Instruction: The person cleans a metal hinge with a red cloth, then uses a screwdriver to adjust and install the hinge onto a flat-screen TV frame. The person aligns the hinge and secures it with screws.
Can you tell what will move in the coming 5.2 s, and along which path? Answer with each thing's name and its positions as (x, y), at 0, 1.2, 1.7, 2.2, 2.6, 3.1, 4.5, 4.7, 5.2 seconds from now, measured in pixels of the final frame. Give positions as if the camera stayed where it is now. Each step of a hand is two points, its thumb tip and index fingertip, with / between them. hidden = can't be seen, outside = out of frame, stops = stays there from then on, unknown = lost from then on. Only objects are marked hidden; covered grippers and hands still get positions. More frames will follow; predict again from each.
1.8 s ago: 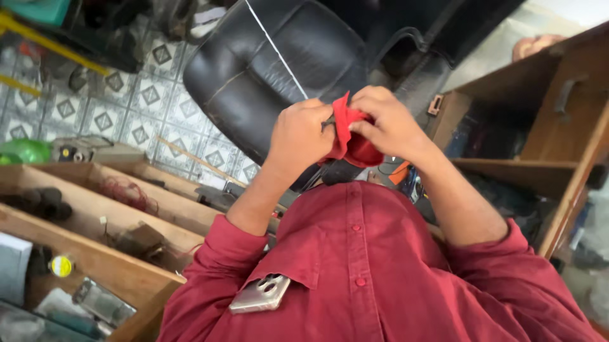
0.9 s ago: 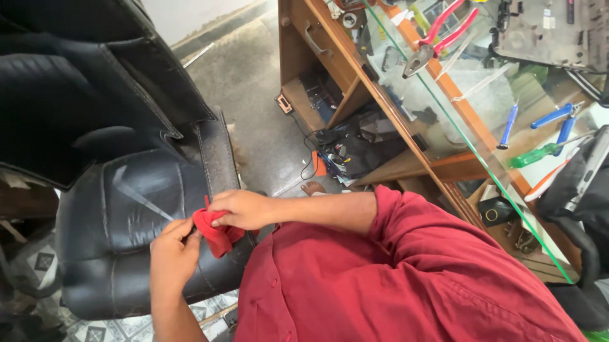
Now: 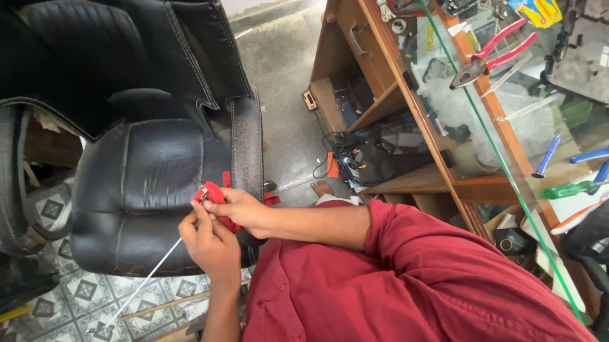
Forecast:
red cloth: (215, 196) (242, 172) (243, 181) (241, 191) (258, 173) (259, 168) (255, 170) (239, 170) (196, 168)
metal hinge with long arm: (171, 251) (170, 198) (177, 204) (181, 222) (194, 230) (205, 238) (211, 230) (201, 252) (192, 201)
left hand: (213, 217)/(196, 199) (172, 207)/(170, 199) (173, 211)/(153, 201) (141, 235)/(176, 189) (136, 238)/(189, 191) (138, 231)/(182, 192) (168, 216)/(213, 191) (135, 240)/(182, 197) (140, 214)/(188, 170)
right hand: (196, 200)/(188, 200) (210, 146)/(194, 163) (201, 199)/(196, 189) (229, 241)/(213, 242) (218, 211)/(214, 206) (220, 195)/(215, 185) (197, 170)/(197, 174) unknown

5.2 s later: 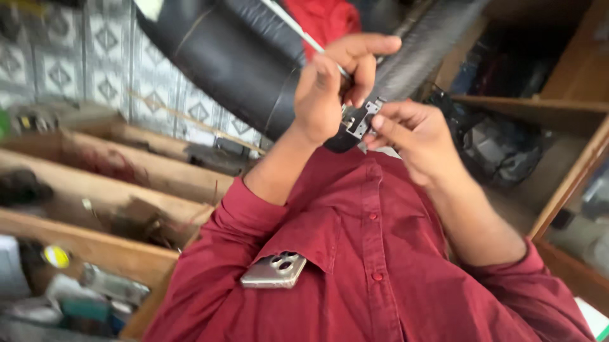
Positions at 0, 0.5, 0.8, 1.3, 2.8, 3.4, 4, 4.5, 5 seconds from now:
metal hinge with long arm: (346, 84) (482, 146) (522, 185) outside outside outside outside outside outside
left hand: (317, 68)/(390, 50) (536, 99)/(545, 121) outside/(604, 194) outside outside outside outside outside outside
right hand: (379, 117)/(372, 110) (466, 140)/(458, 148) (527, 169)/(522, 181) outside outside outside outside outside (598, 217)/outside

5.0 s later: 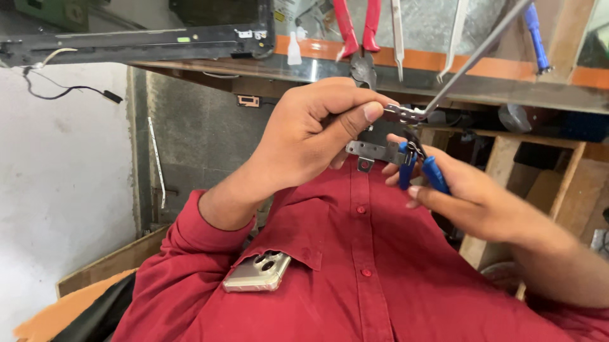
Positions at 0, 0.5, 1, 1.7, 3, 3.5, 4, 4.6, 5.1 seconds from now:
metal hinge with long arm: (422, 114) (436, 136) (438, 138) (434, 135) (426, 128) (414, 91) (430, 94) (469, 116) (461, 140)
blue-handled cutters: (417, 161) (418, 175) (424, 171) (426, 168) (425, 158) outside outside outside outside
left hand: (374, 109)/(388, 104) (392, 128)/(406, 121) (394, 128)/(410, 121) (394, 124)/(406, 117) (393, 115)/(398, 114) (376, 94)/(388, 90) (384, 98)/(401, 93) (403, 131)/(403, 96) (395, 126)/(399, 135)
right hand: (413, 192)/(391, 142) (441, 207)/(403, 189) (443, 200)/(411, 178) (443, 196)/(400, 147) (443, 183)/(406, 133) outside outside (437, 106)/(438, 97) (423, 125)/(431, 111)

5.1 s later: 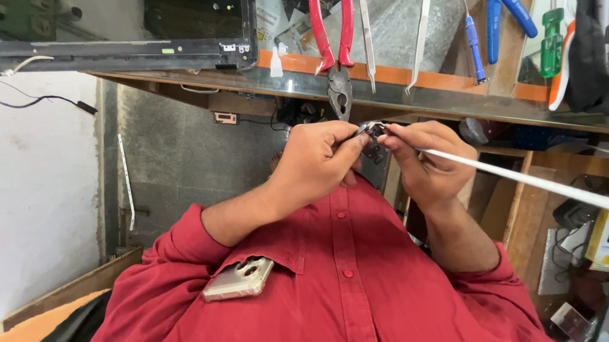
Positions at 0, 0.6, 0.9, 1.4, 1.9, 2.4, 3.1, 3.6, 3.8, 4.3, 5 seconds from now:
metal hinge with long arm: (423, 151) (426, 165) (395, 186) (462, 174) (479, 201) (489, 185) (476, 184) (473, 189) (474, 189) (421, 98) (410, 87)
blue-handled cutters: (502, 15) (502, 15) (502, 15) (502, 15) (502, 15) (502, 15) (502, 15) (502, 15) (502, 15) (508, 10) (536, 47)
left hand: (364, 138)/(369, 147) (368, 146)/(356, 162) (372, 139)/(372, 153) (424, 154)/(428, 136) (459, 190)/(452, 160) (442, 160)/(433, 152) (435, 136)/(432, 122) (431, 147)/(445, 107) (421, 145)/(442, 113) (381, 99)/(392, 93) (366, 84)/(379, 80)
right hand: (390, 137)/(396, 125) (392, 137)/(396, 132) (389, 142)/(389, 137) (447, 137)/(459, 131) (475, 163)/(484, 158) (472, 149)/(484, 142) (459, 146)/(473, 143) (455, 142)/(471, 141) (440, 145)/(455, 139) (503, 15)/outside (537, 72)/(512, 49)

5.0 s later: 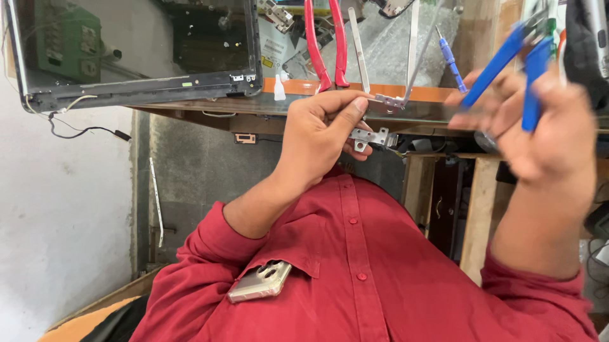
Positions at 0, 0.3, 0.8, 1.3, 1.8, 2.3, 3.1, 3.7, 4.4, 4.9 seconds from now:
metal hinge with long arm: (402, 103) (412, 97) (428, 116) (431, 119) (432, 124) (431, 128) (428, 131) (425, 126) (388, 98) (417, 133)
blue-handled cutters: (521, 59) (435, 141) (430, 150) (431, 150) (429, 154) (428, 158) (423, 158) (424, 156) (470, 133) (485, 36)
left hand: (360, 102)/(373, 98) (372, 96)/(384, 93) (386, 112)/(396, 107) (388, 117)/(397, 110) (389, 121)/(399, 112) (389, 123)/(398, 114) (387, 123)/(397, 117) (385, 121)/(394, 116) (356, 101)/(365, 95) (383, 128)/(390, 126)
right hand: (521, 82)/(497, 62) (437, 158)/(440, 116) (438, 166)/(423, 127) (436, 166)/(424, 130) (437, 172)/(423, 134) (431, 173)/(421, 136) (430, 169)/(411, 142) (429, 167)/(411, 138) (468, 142)/(464, 110) (472, 76)/(497, 46)

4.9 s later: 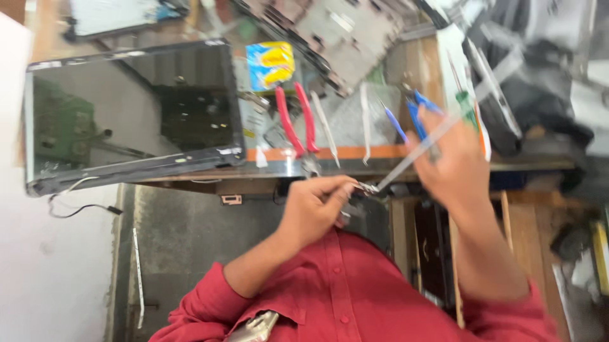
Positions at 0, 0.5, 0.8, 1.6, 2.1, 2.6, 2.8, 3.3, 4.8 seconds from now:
metal hinge with long arm: (377, 188) (416, 213) (437, 213) (404, 197) (359, 243) (341, 251) (334, 252) (350, 214) (289, 241)
left hand: (348, 186)/(354, 185) (379, 198)/(383, 185) (390, 185)/(392, 182) (351, 173)/(349, 139) (323, 202)/(324, 172) (296, 203)/(303, 169) (294, 203)/(302, 169) (309, 183)/(307, 140) (241, 205)/(236, 167)
right hand: (411, 141)/(424, 118) (390, 207)/(397, 192) (408, 186)/(415, 185) (375, 173)/(390, 184) (337, 185)/(340, 205) (324, 197)/(327, 221) (312, 190)/(316, 213) (329, 164)/(338, 185) (274, 194)/(285, 219)

